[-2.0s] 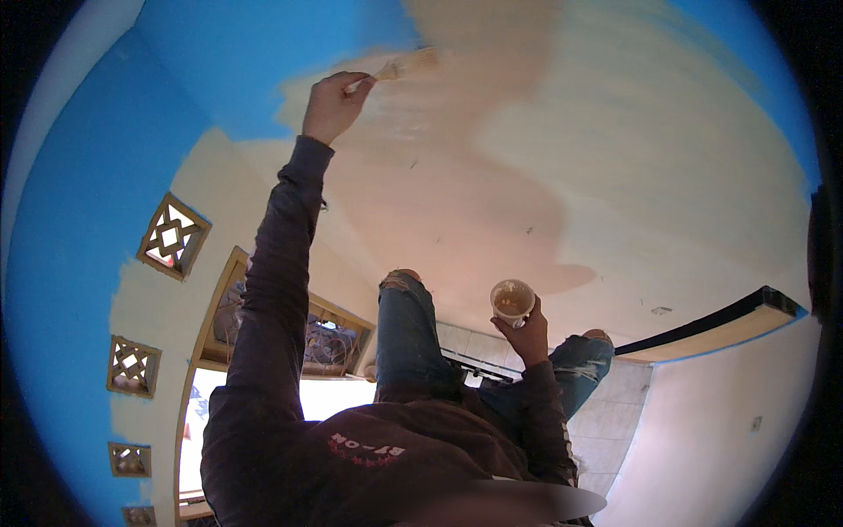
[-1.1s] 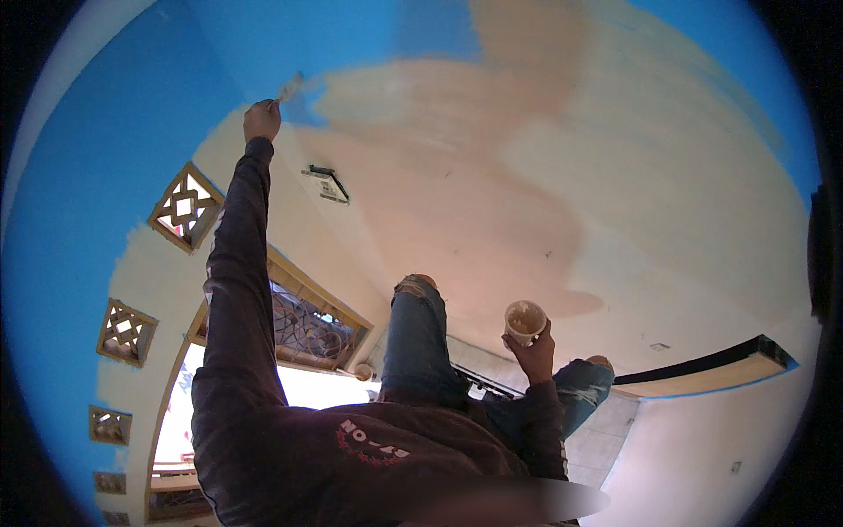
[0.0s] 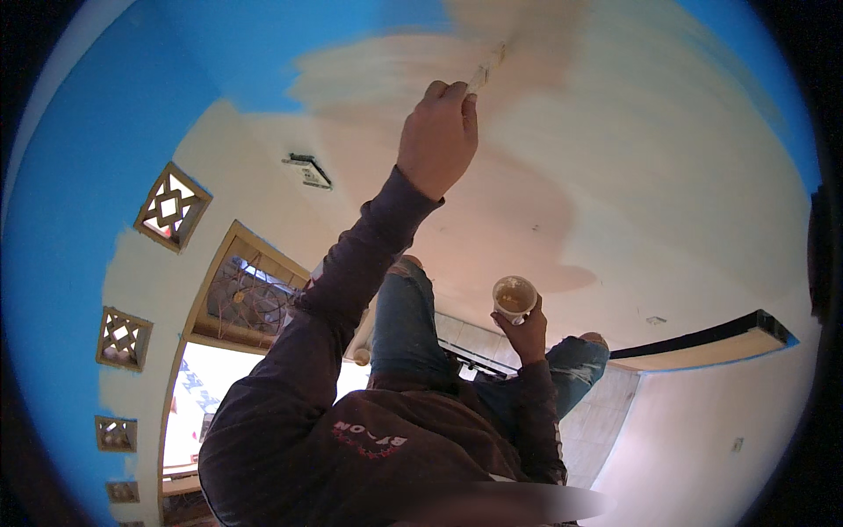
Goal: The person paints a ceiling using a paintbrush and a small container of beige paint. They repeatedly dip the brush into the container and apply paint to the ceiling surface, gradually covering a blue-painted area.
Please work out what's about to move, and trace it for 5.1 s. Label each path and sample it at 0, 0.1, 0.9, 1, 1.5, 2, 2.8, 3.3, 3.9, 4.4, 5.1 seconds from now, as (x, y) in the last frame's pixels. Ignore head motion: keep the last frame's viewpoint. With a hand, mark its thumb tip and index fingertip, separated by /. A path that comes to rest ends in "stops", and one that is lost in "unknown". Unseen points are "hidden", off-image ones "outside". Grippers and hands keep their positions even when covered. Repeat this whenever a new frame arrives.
paintbrush: (481, 75) (492, 77) (311, 59) (301, 62) (255, 87) (319, 59) (487, 64) (374, 69) (283, 89) (326, 84) (382, 37)
left hand: (476, 99)/(467, 93) (479, 92)/(472, 87) (298, 66)/(298, 64) (288, 70)/(286, 69) (251, 94)/(247, 100) (327, 67)/(319, 78) (470, 78)/(467, 75) (355, 80)/(359, 76) (271, 96)/(270, 94) (308, 109)/(311, 101) (356, 45)/(360, 41)

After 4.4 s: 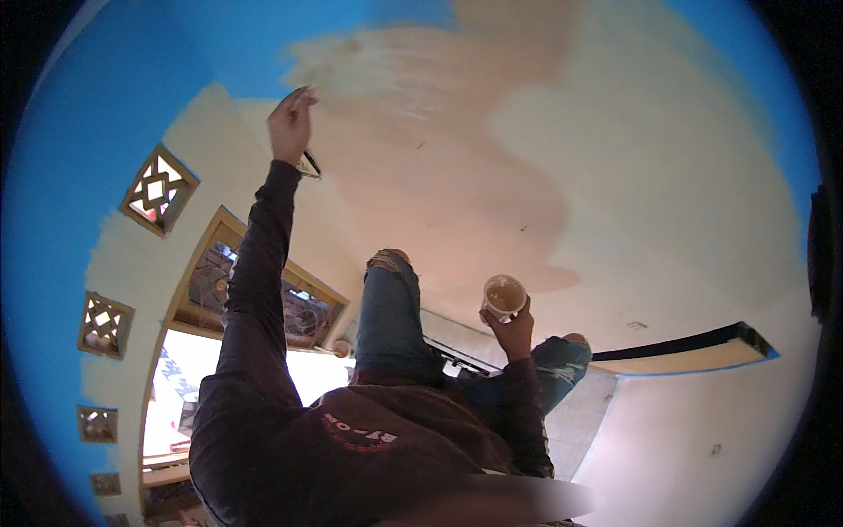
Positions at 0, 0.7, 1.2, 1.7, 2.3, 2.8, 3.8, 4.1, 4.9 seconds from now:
paintbrush: (325, 71) (387, 28) (256, 62) (294, 40) (395, 28) (407, 27) (236, 46) (372, 17) (346, 30)
left hand: (305, 96)/(309, 88) (360, 33)/(365, 31) (245, 69)/(244, 71) (300, 47)/(296, 57) (374, 40)/(374, 40) (384, 30)/(386, 30) (234, 63)/(231, 57) (335, 43)/(345, 20) (315, 46)/(331, 26)

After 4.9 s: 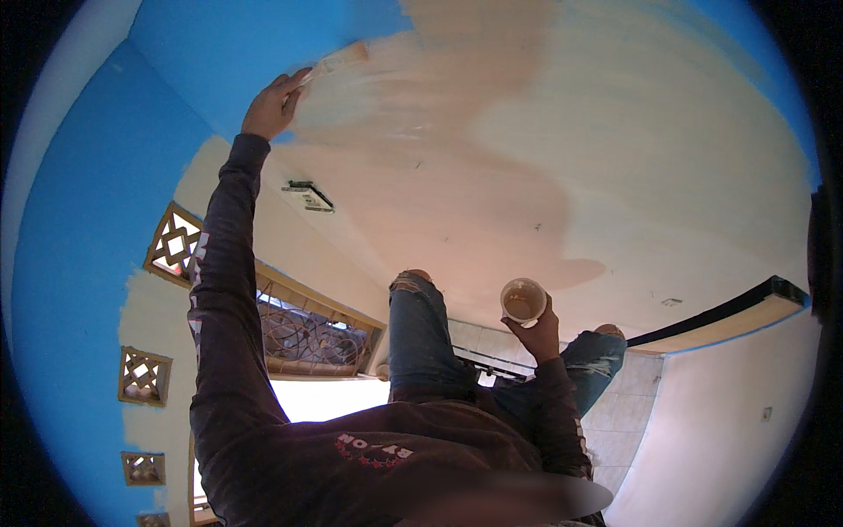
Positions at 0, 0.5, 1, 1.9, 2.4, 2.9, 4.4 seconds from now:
paintbrush: (323, 67) (268, 93) (236, 110) (354, 64) (431, 56) (498, 61) (386, 154)
left hand: (297, 88)/(308, 66) (250, 114)/(255, 97) (233, 126)/(231, 121) (364, 91)/(354, 88) (440, 93)/(428, 83) (475, 84)/(482, 63) (354, 183)/(355, 164)

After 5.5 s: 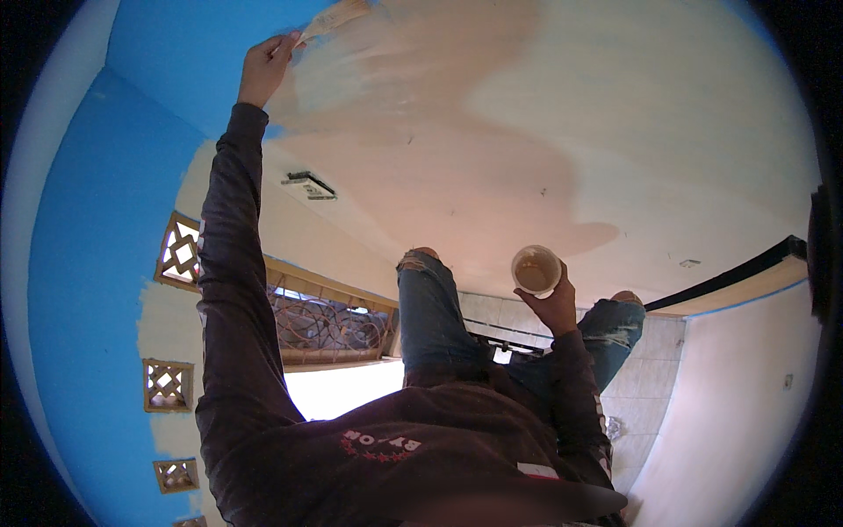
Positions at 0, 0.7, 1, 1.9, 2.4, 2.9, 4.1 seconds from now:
paintbrush: (317, 26) (235, 85) (222, 117) (335, 47) (229, 92) (294, 54) (384, 99)
left hand: (296, 36)/(301, 44) (223, 104)/(223, 111) (224, 124)/(223, 133) (348, 66)/(353, 74) (236, 96)/(242, 98) (310, 51)/(318, 55) (364, 129)/(383, 137)

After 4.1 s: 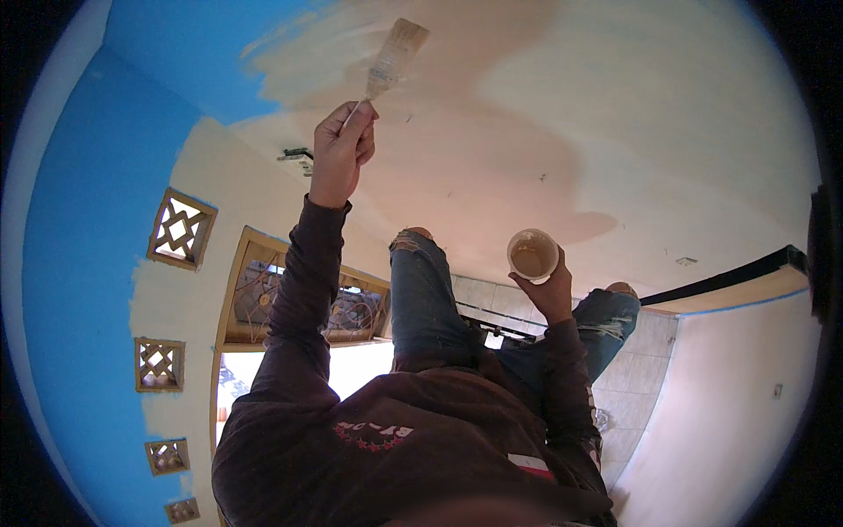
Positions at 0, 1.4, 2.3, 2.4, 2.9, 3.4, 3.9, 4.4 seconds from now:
paintbrush: (382, 74) (288, 15) (319, 9) (308, 14) (243, 52) (285, 36) (349, 10) (274, 41)
left hand: (360, 103)/(379, 112) (267, 32)/(269, 41) (300, 30)/(302, 34) (290, 36)/(290, 38) (234, 71)/(234, 77) (274, 56)/(286, 71) (332, 27)/(332, 43) (261, 55)/(262, 73)

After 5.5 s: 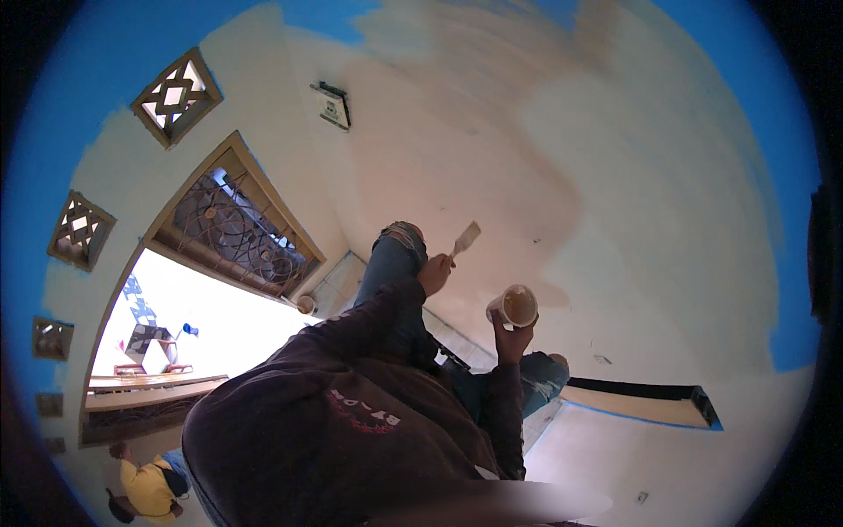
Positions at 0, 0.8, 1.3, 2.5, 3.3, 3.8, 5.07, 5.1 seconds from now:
paintbrush: (460, 245) (476, 258) (497, 271) (502, 293) (502, 282) (495, 269) (509, 33) (503, 30)
small plastic paint cup: (515, 307) (515, 308) (506, 301) (497, 302) (505, 303) stops
left hand: (450, 255)/(452, 264) (461, 267)/(458, 272) (476, 273)/(475, 265) (497, 293)/(491, 286) (499, 274)/(487, 269) (479, 248)/(468, 254) (479, 27)/(481, 27) (473, 24)/(475, 24)

